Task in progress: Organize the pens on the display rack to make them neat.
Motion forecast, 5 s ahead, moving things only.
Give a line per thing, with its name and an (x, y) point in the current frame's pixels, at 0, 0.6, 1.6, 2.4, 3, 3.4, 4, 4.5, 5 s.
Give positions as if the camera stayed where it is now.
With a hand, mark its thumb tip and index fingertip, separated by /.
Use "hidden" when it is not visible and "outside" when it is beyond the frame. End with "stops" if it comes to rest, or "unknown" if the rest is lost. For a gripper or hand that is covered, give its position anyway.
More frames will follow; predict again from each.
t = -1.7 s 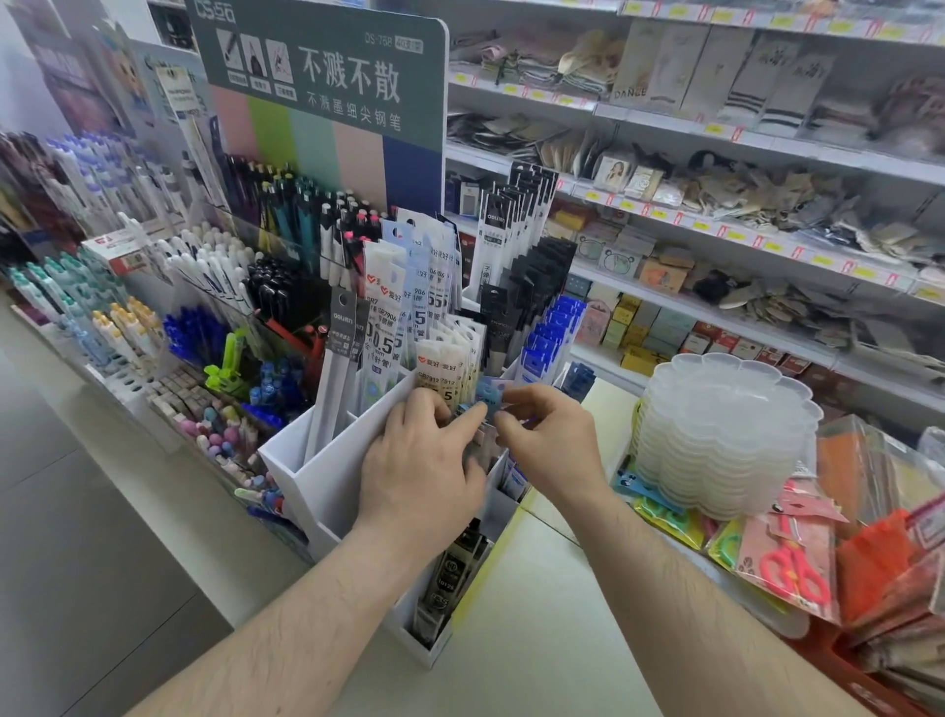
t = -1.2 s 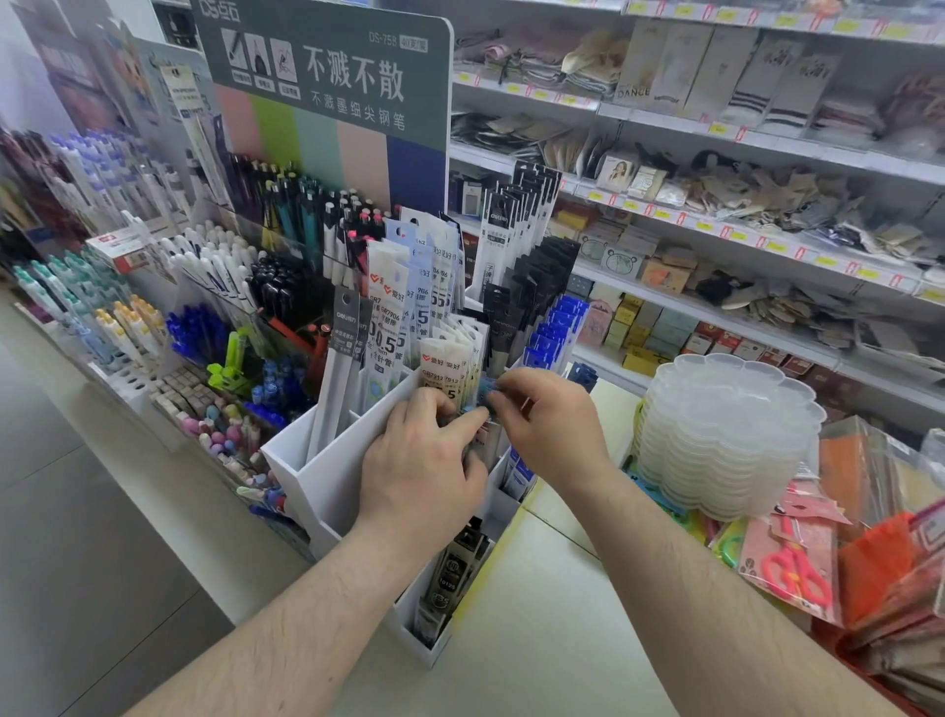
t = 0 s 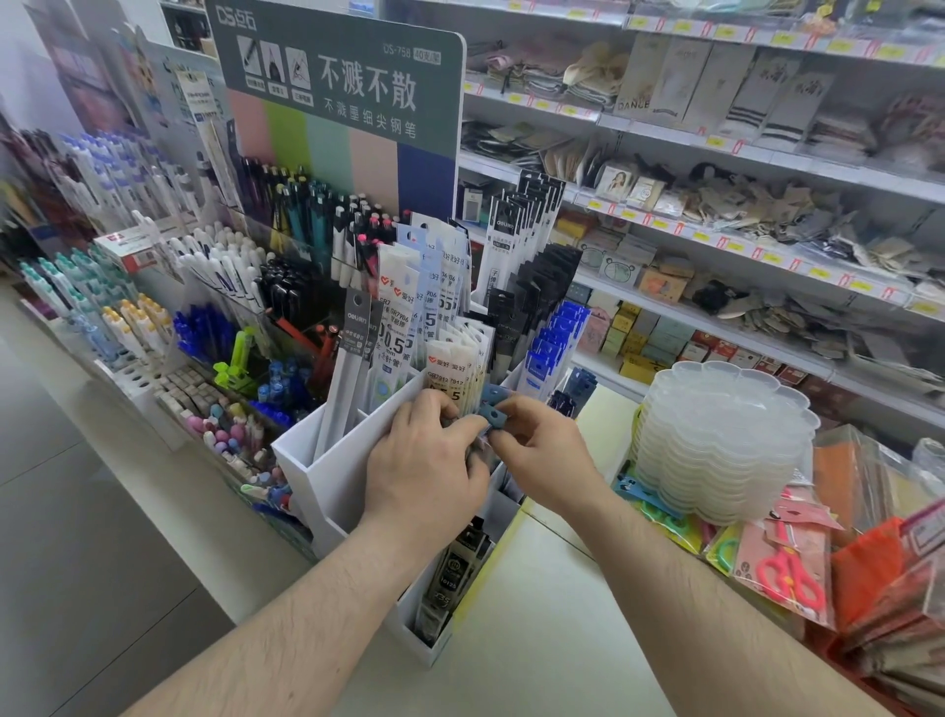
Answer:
bunch of grey-blue topped refill packs: (492, 408) (493, 408) (492, 427) hidden hidden hidden hidden hidden (480, 424)
bunch of bright blue refill packs: (555, 343) (555, 343) (555, 343) (546, 352) (543, 352) (566, 324) (575, 318) stops
left hand: (471, 460)/(476, 433) (474, 461)/(478, 411) (476, 459)/(479, 415) (502, 436)/(509, 416) (547, 403)/(551, 392) (562, 402)/(573, 370) (560, 398)/(567, 347) (560, 405)/(562, 368) (563, 408)/(564, 368)
right hand: (490, 433)/(482, 419) (490, 421)/(496, 425) (501, 447)/(490, 434) (544, 418)/(543, 320) (560, 377)/(556, 301) (577, 353)/(569, 343) (567, 348)/(560, 355) (560, 375)/(556, 378) (556, 374)/(546, 375)

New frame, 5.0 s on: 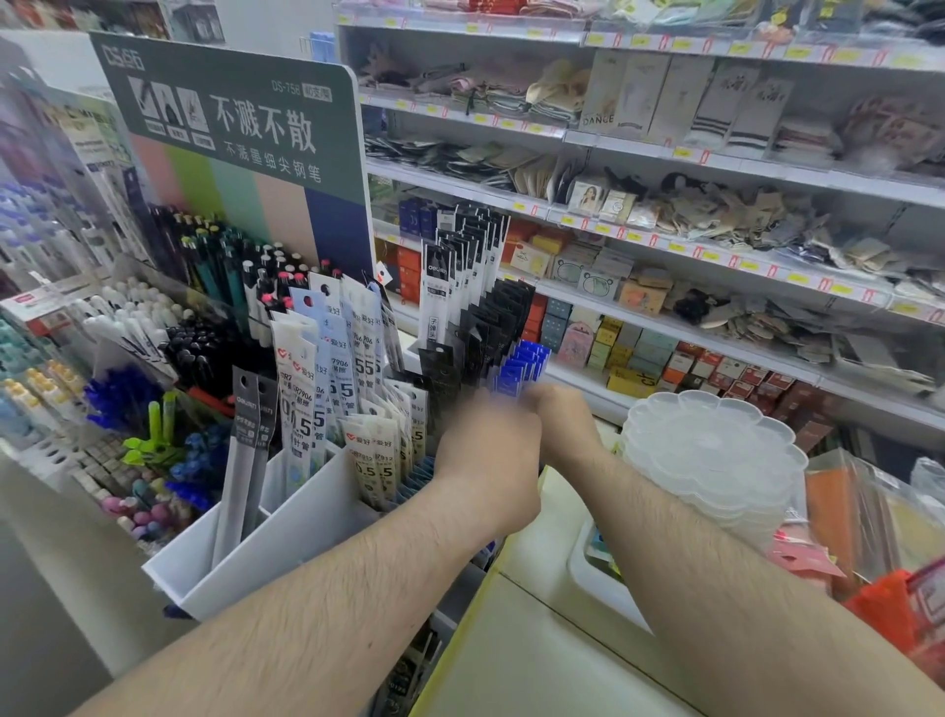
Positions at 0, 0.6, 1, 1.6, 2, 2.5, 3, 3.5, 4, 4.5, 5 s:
bunch of bright blue refill packs: (520, 370) (516, 370) (527, 362) (503, 390) stops
bunch of white and pale blue refill packs: (325, 367) (325, 367) (325, 367) (325, 367) (325, 367) (325, 367) (331, 359) (311, 375) (334, 359) (342, 342) hidden
bunch of black-topped white refill packs: (459, 268) (459, 268) (459, 268) (459, 268) (459, 268) (459, 268) (459, 268) (459, 268) (459, 268) (459, 268) (445, 286)
left hand: (521, 467)/(521, 419) (523, 462)/(527, 379) (529, 445)/(536, 374) (470, 430)/(481, 348) (458, 461)/(453, 351) (437, 455)/(448, 381) (305, 402)/(336, 325) (305, 409)/(280, 280) (337, 419)/(258, 313) (361, 380)/(277, 265) (408, 343)/(375, 245)
right hand: (519, 420)/(509, 421) (513, 404)/(528, 332) (525, 381)/(530, 309) (508, 357)/(497, 258) (475, 404)/(434, 312) (451, 386)/(412, 297) (425, 355)/(397, 280) (357, 424)/(275, 289) (422, 382)/(393, 242) (422, 345)/(376, 204) (425, 255)/(465, 205)

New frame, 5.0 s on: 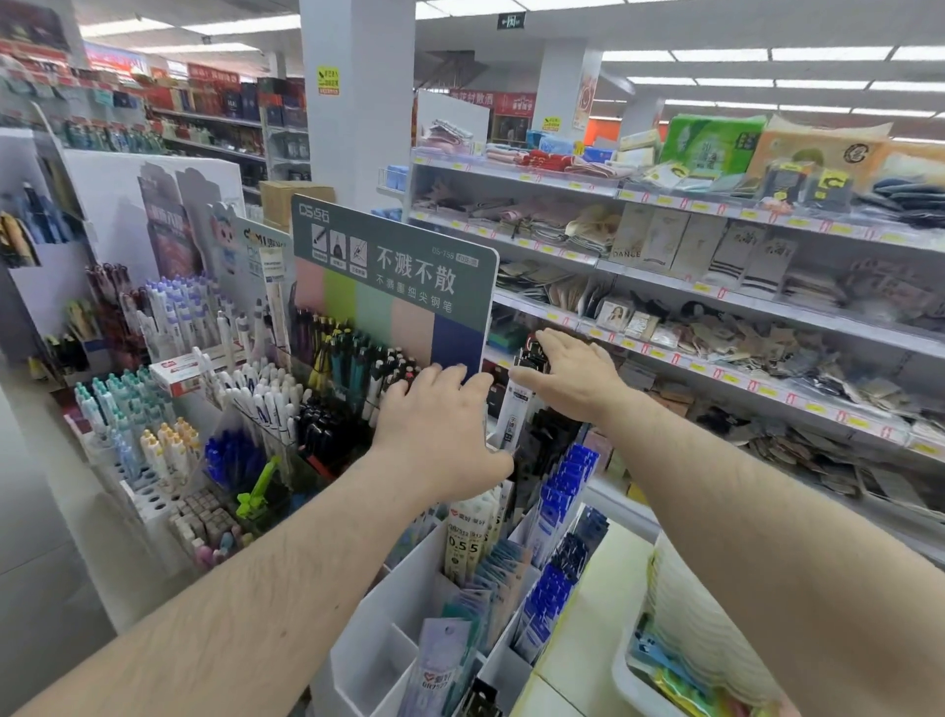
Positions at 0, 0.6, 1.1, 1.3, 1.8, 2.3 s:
bunch of black-topped white refill packs: (520, 392) (559, 367) (536, 382) stops
left hand: (509, 440)/(485, 361) (558, 377)/(556, 339) (524, 364)/(517, 358) (525, 363)/(525, 357) (529, 364)/(528, 359) (541, 371)/(536, 346)
right hand: (511, 368)/(539, 330) (580, 383)/(565, 373) (572, 390)/(550, 366) (545, 373)/(547, 374) (553, 371)/(554, 375) (593, 379)/(583, 353)

